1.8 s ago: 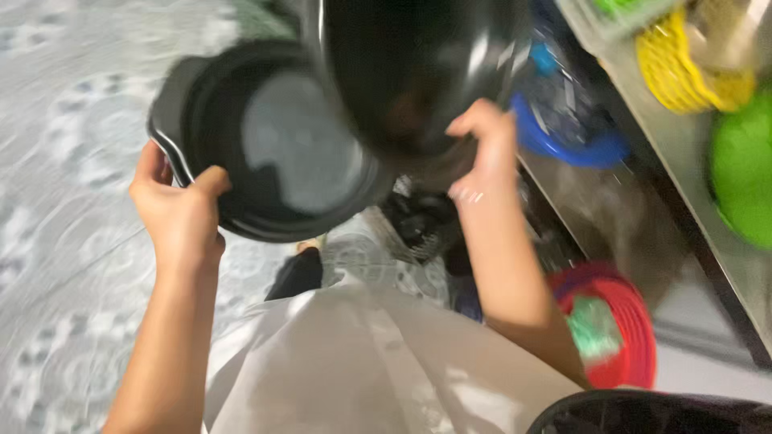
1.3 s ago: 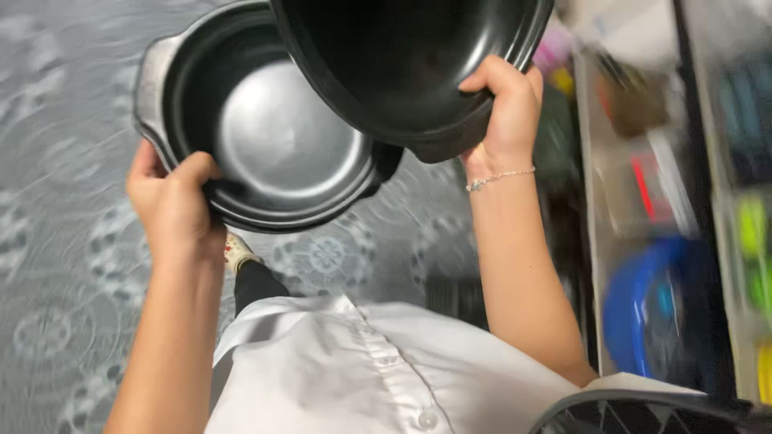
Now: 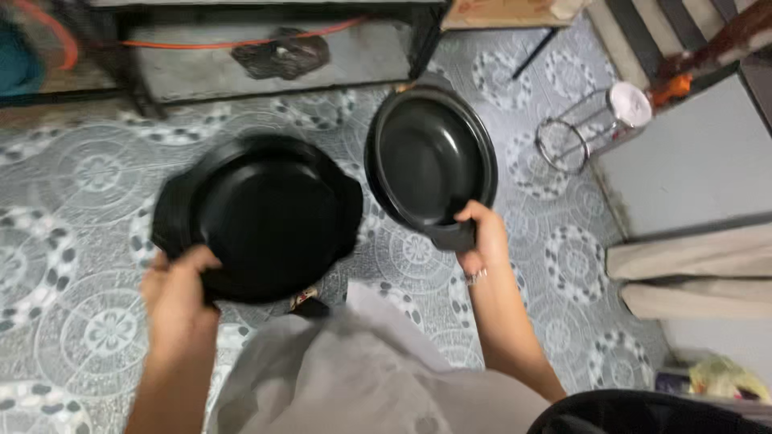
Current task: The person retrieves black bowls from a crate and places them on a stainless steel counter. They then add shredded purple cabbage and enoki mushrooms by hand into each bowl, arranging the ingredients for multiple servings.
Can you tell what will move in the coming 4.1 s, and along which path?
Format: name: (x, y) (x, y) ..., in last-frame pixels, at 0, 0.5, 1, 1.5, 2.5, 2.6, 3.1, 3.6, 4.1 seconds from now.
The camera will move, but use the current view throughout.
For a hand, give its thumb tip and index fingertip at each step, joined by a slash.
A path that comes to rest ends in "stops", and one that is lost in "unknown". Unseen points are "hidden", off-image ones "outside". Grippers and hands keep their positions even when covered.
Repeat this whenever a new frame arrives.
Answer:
large black clay bowl: (258, 221) outside outside outside outside outside outside outside outside
medium black clay bowl: (263, 217) outside outside outside outside outside outside outside outside
small black bowl with chipped rim: (431, 160) outside outside outside outside stops
left hand: (213, 257)/(191, 229) outside outside outside outside outside outside outside outside
right hand: (462, 211)/(460, 198) (423, 25)/(423, 22) outside outside outside outside outside outside outside

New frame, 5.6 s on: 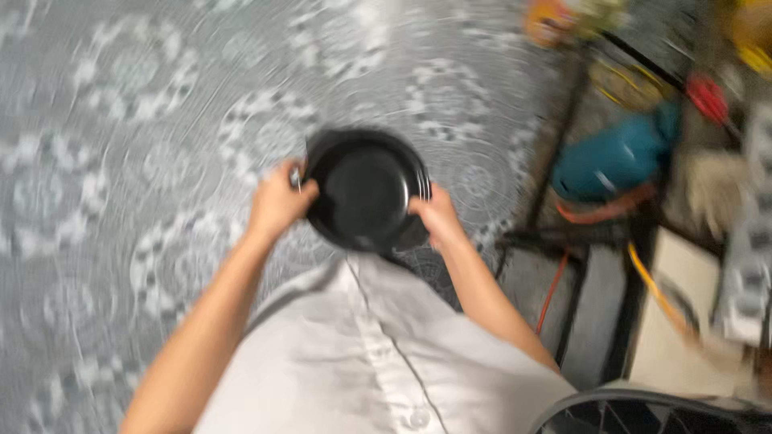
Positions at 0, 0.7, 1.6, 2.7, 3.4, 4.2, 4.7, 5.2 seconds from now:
small black bowl with chipped rim: (367, 190) outside outside hidden hidden hidden hidden hidden
left hand: (313, 184)/(302, 166) outside outside unknown
right hand: (411, 207)/(408, 191) outside outside outside outside outside outside outside

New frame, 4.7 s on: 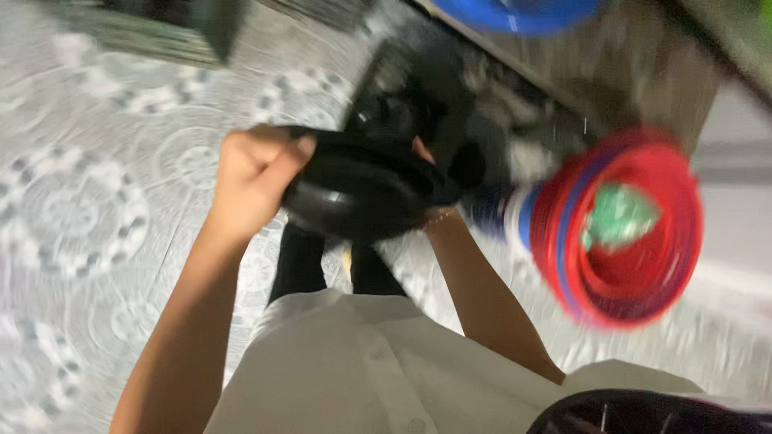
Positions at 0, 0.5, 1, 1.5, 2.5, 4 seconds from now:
small black clay bowl: (359, 183) outside outside outside hidden hidden
left hand: (303, 150)/(279, 182) outside outside outside outside outside
right hand: (415, 138)/(365, 148) (4, 389)/outside outside outside outside unknown

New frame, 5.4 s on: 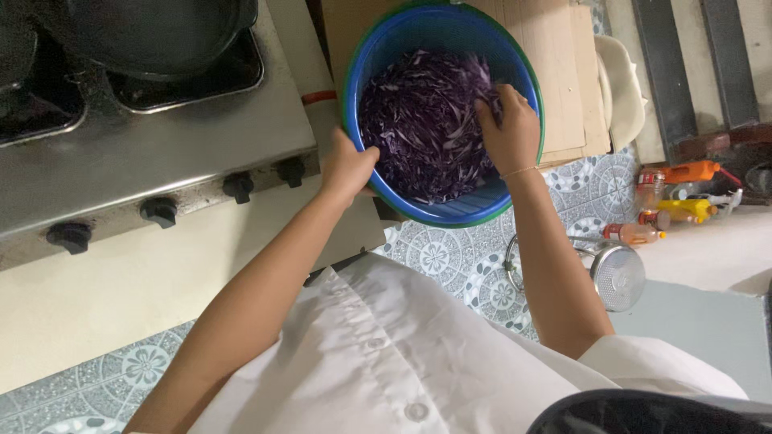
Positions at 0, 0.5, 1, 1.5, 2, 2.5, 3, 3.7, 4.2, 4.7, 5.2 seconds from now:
blue colander of cabbage in green basin: (442, 115) (439, 113) (424, 148) (289, 179) (109, 213) (21, 228) outside outside outside outside outside
handful of shredded purple cabbage: hidden hidden (478, 96) (257, 146) outside outside outside outside outside stops
left hand: (373, 155)/(348, 136) (373, 151)/(325, 104) (355, 199)/(350, 194) (203, 328)/(197, 313) (12, 429)/(10, 407) outside outside outside outside outside outside
right hand: (476, 100)/(493, 86) (448, 116)/(470, 88) (471, 117)/(487, 102) (264, 184)/(253, 135) outside outside outside outside outside outside outside

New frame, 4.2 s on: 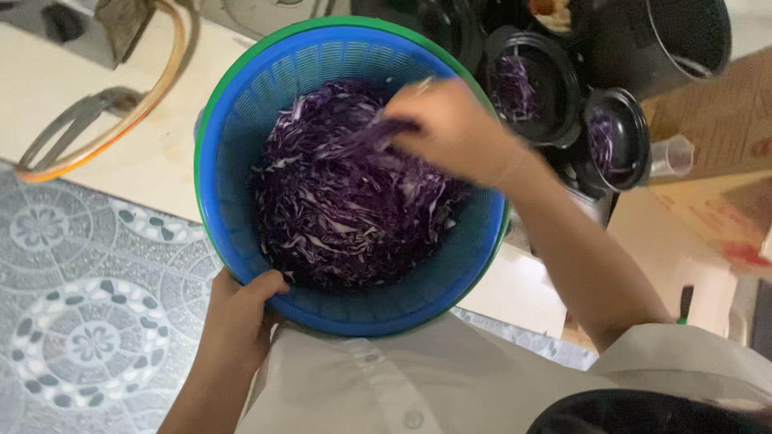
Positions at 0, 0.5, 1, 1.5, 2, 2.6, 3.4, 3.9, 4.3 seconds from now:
blue colander of cabbage in green basin: (352, 176) (321, 153) (313, 145) (325, 134) (297, 131) (301, 138) (368, 173) (367, 173) (386, 145)
left hand: (283, 279)/(277, 255) (266, 276)/(257, 258) (260, 269)/(250, 249) (267, 254)/(259, 233) (245, 254)/(234, 235) (245, 263)/(236, 246) (304, 286)/(297, 270) (312, 291)/(303, 270) (321, 257)/(311, 239)
right hand: (390, 136)/(382, 120) outside (338, 159)/(309, 105) (397, 35)/(398, 16) outside outside (507, 116)/(504, 97) (528, 102)/(512, 86) (400, 160)/(391, 128)

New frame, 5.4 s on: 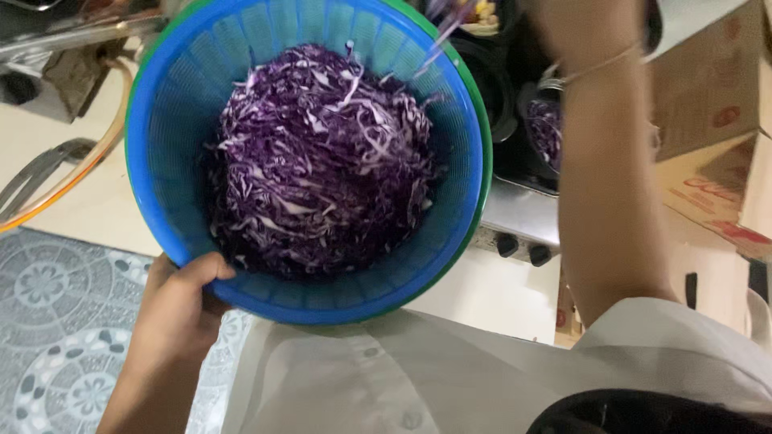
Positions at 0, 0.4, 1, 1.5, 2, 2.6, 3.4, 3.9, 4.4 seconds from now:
blue colander of cabbage in green basin: (309, 154) (281, 205) (307, 212) (360, 218) (379, 253) (444, 220) (437, 220) (417, 222) (169, 240)
left hand: (225, 262)/(227, 245) (216, 332)/(210, 320) (247, 333)/(242, 320) (281, 313)/(276, 298) (278, 322)/(281, 298) (365, 300)/(364, 289) (379, 319)/(371, 301) (360, 330)/(353, 309) (138, 381)/(132, 365)

